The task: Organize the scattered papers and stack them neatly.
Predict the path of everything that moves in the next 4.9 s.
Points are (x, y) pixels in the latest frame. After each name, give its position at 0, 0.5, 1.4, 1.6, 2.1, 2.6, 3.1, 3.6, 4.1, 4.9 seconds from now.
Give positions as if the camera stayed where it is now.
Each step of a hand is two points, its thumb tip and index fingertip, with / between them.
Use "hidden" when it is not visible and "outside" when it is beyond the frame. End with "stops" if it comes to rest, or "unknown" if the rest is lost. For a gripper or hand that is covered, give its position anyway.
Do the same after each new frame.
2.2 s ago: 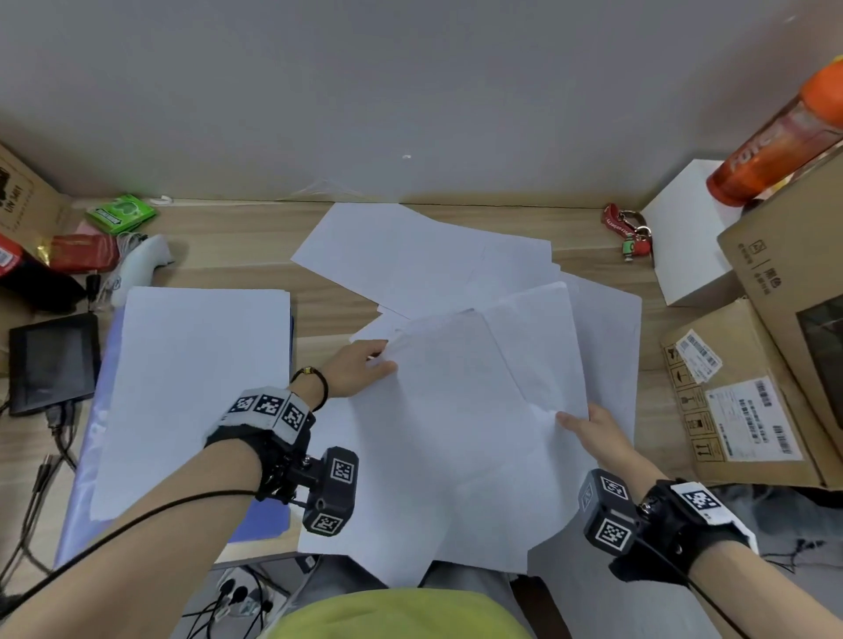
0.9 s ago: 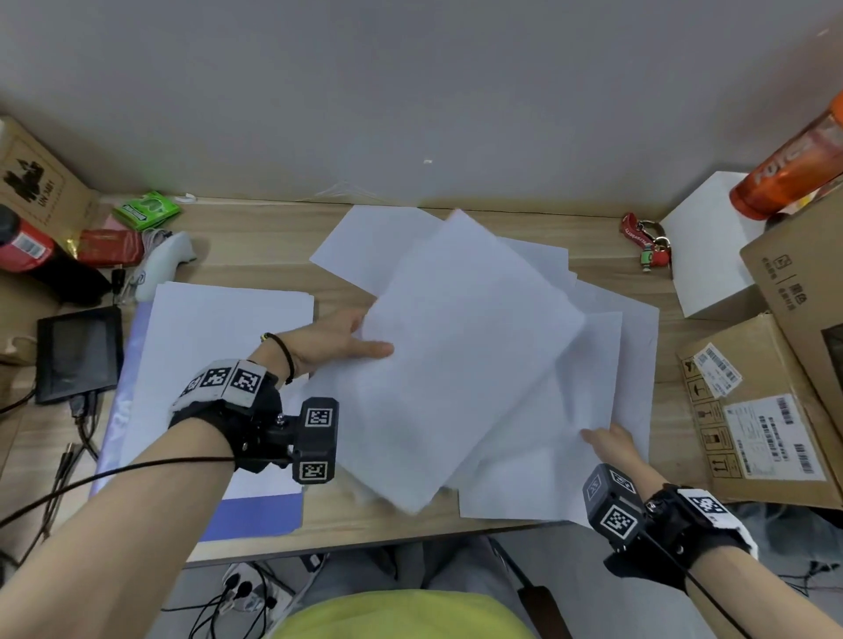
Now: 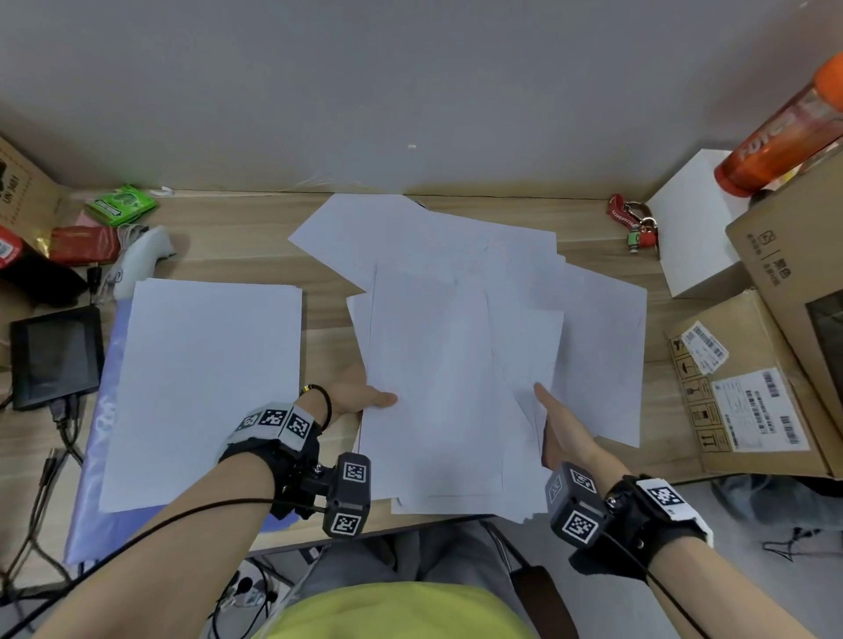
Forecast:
bunch of white paper sheets: (445, 393) (455, 403) (436, 321) (429, 292) (418, 311) (391, 364) (401, 319) (359, 346) (214, 383) (214, 383)
left hand: (400, 399)/(399, 383) (425, 396)/(413, 381) (375, 324)/(366, 291) (374, 305)/(360, 277) (347, 332)/(349, 309) (347, 339)/(345, 318) (345, 317)/(338, 288) (269, 324)/(285, 310) (129, 399)/(102, 378) (404, 342)/(419, 312)
right hand: (529, 388)/(506, 405) (499, 419)/(500, 408) (483, 337)/(478, 311) (489, 314)/(485, 278) (473, 356)/(460, 323) (478, 371)/(473, 350) (466, 333)/(459, 305) (417, 346)/(408, 342) (397, 385)/(384, 383) (502, 375)/(490, 366)

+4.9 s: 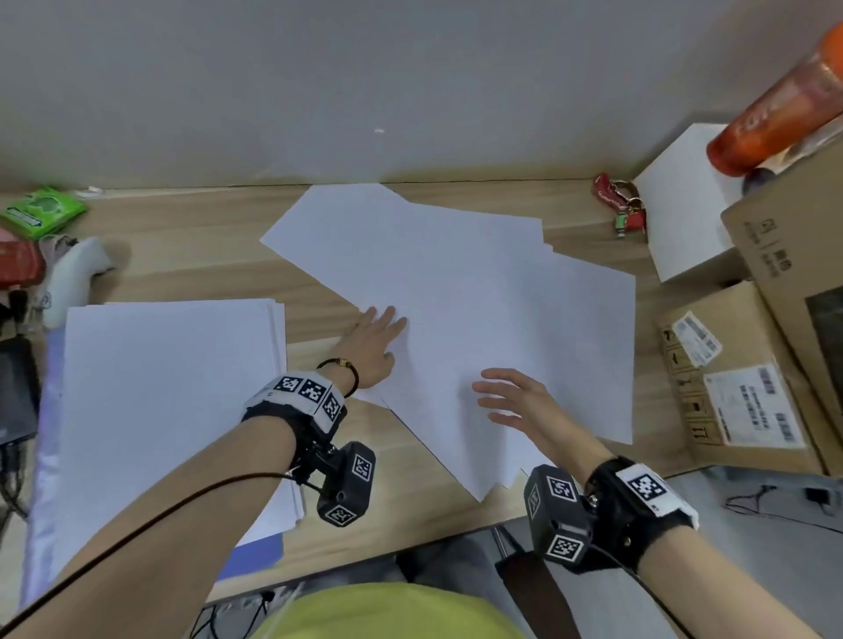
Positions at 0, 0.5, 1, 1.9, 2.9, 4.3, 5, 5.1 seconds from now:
bunch of white paper sheets: (441, 329) (444, 363) (436, 374) (470, 394) (453, 430) (445, 429) (453, 386) (452, 366)
left hand: (387, 351)/(401, 316) (355, 387)/(382, 381) (375, 377)/(360, 344) (369, 404)/(348, 361) (354, 384)/(351, 366) (346, 387)/(348, 372) (359, 364)/(347, 352) (370, 357)/(350, 335)
right hand: (494, 387)/(481, 377) (496, 357)/(491, 334) (504, 388)/(508, 360) (557, 393)/(543, 372) (489, 423)/(506, 381) (481, 399)/(504, 353) (496, 362)/(493, 356) (502, 346)/(494, 335)

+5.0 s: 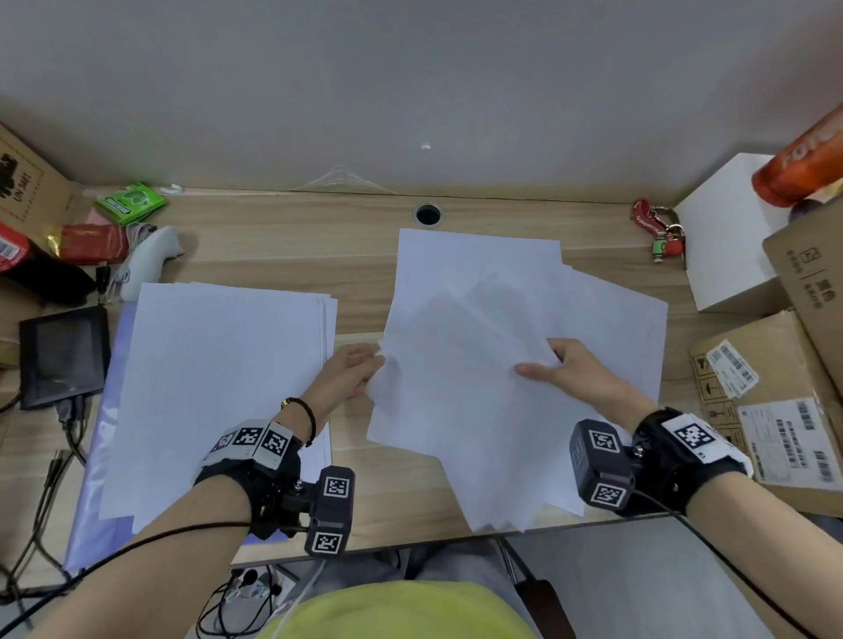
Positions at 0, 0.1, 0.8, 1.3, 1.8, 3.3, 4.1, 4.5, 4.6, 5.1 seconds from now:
bunch of white paper sheets: (472, 389) (472, 368) (464, 271) (450, 322) (446, 310) (250, 406) (260, 392) stops
left hand: (384, 357)/(374, 346) (395, 350)/(379, 330) (390, 283)/(382, 258) (386, 326)/(379, 293) (392, 323)/(387, 289) (182, 421)/(193, 401) (214, 380)/(216, 351) (343, 379)/(352, 360) (360, 384)/(363, 366) (400, 411)/(392, 388)
right hand: (515, 366)/(512, 361) (521, 349)/(515, 340) (537, 304)/(532, 282) (512, 362)/(504, 329) (501, 340)/(496, 308) (335, 409)/(328, 408) (378, 386)/(372, 375) (548, 412)/(541, 393) (560, 421)/(556, 399) (576, 410)/(576, 387)

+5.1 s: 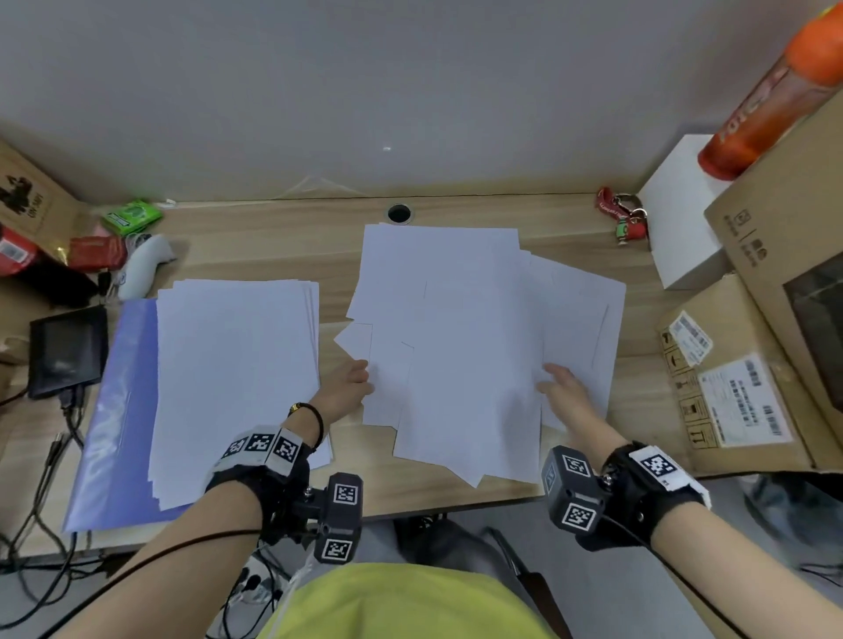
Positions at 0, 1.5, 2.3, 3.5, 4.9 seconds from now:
bunch of white paper sheets: (454, 362) (463, 362) (413, 363) (437, 268) (241, 358)
left hand: (367, 390)/(363, 372) (377, 374)/(366, 358) (359, 350)/(348, 336) (391, 276)/(380, 255) (343, 360)/(350, 338)
right hand: (538, 385)/(540, 365) (542, 343)/(538, 347) (505, 358)/(508, 369) (506, 300)/(486, 264) (508, 375)/(498, 359)

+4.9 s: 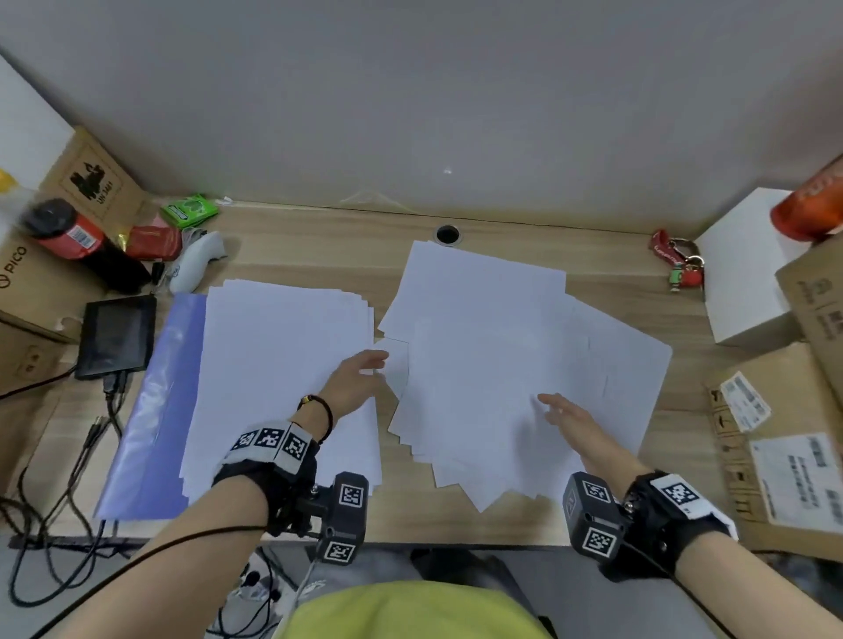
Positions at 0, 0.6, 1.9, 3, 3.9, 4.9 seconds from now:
bunch of white paper sheets: (494, 375) (518, 365) (523, 382) (532, 343) (575, 327) (585, 311)
left hand: (378, 379)/(387, 356) (428, 382)/(408, 364) (426, 393)/(430, 374) (385, 369)/(386, 358) (422, 345)/(415, 331) (471, 344)/(469, 322)
right hand: (544, 413)/(533, 394) (542, 424)/(528, 407) (545, 369)/(529, 361) (535, 347)/(516, 336) (590, 393)/(586, 394) (595, 339)/(585, 327)

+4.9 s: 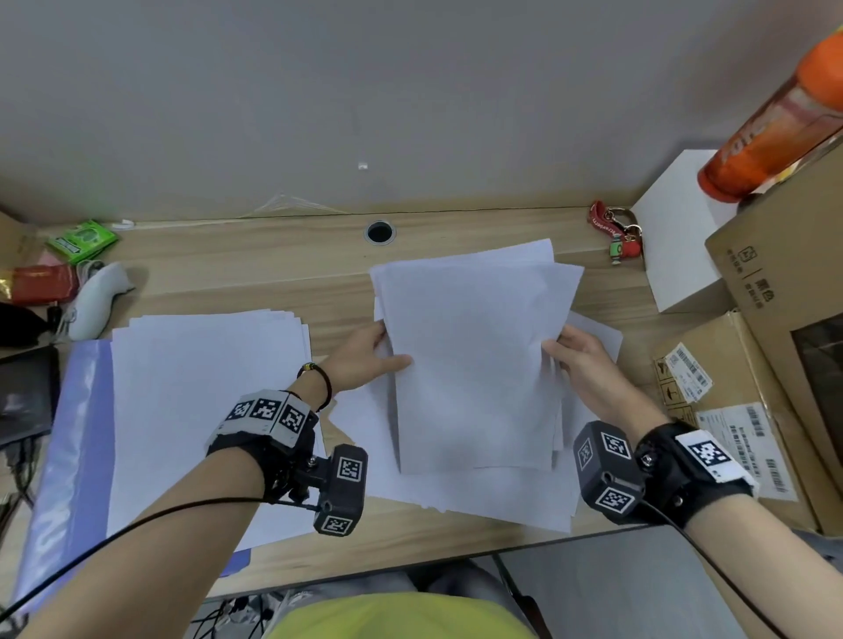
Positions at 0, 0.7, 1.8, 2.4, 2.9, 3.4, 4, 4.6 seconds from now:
bunch of white paper sheets: (474, 362) (413, 374) (406, 396) (410, 373) (427, 378) (435, 394) (451, 412) (458, 320)
left hand: (412, 357)/(410, 332) (359, 345)/(363, 330) (345, 380)/(348, 362) (345, 361)/(348, 343) (356, 357)/(365, 358) (371, 373)/(378, 360) (393, 391)/(389, 372) (391, 320)/(390, 305)
right hand: (536, 339)/(526, 326) (522, 385)/(517, 375) (511, 421)/(519, 373) (558, 397)/(556, 392) (543, 410)/(531, 385) (516, 383)/(523, 370) (501, 399)/(503, 386) (507, 343)/(504, 325)

